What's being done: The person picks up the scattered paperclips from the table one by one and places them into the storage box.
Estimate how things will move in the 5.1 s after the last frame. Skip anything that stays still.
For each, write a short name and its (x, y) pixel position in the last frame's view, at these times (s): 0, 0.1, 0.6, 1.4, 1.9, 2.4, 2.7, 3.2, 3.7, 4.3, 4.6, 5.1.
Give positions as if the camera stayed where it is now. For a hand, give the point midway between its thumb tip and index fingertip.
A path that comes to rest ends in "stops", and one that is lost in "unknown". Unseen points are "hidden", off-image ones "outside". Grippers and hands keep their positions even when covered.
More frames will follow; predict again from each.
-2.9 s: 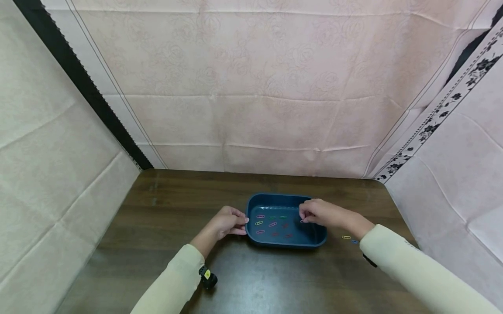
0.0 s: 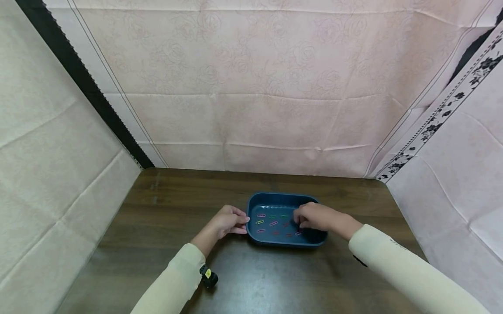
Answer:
right hand: (297, 225) (298, 223) (306, 215) (332, 215) (345, 224) (345, 234) stops

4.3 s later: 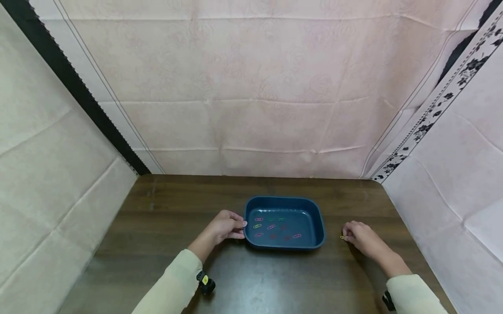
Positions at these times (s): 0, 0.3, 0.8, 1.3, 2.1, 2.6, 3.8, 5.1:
yellow paperclip: (343, 237) (343, 237) (341, 235) (337, 226) (326, 216) (317, 213) (301, 218) (293, 224)
right hand: (342, 238) (342, 238) (340, 236) (336, 227) (326, 216) (315, 214) (300, 219) (291, 226)

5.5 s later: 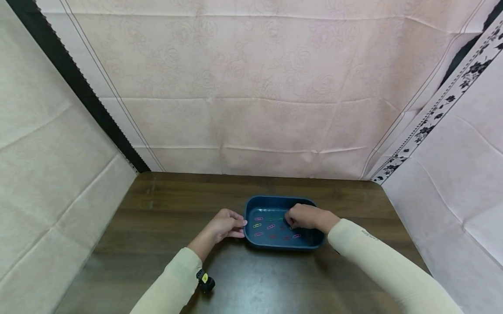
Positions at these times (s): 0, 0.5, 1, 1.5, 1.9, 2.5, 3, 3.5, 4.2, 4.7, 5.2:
right hand: (290, 228) (292, 226) (294, 219) (301, 215) (308, 212) (324, 213) (340, 223) (350, 235) (351, 244) stops

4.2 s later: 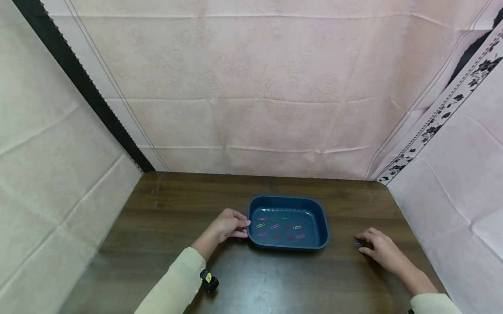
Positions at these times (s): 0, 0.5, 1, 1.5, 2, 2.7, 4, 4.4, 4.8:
blue paperclip: (358, 244) (358, 244) (358, 245) (355, 245) (348, 239) (342, 219) (308, 208) (301, 212) (298, 216)
right hand: (355, 245) (356, 245) (357, 245) (354, 246) (348, 240) (341, 220) (308, 208) (301, 213) (296, 217)

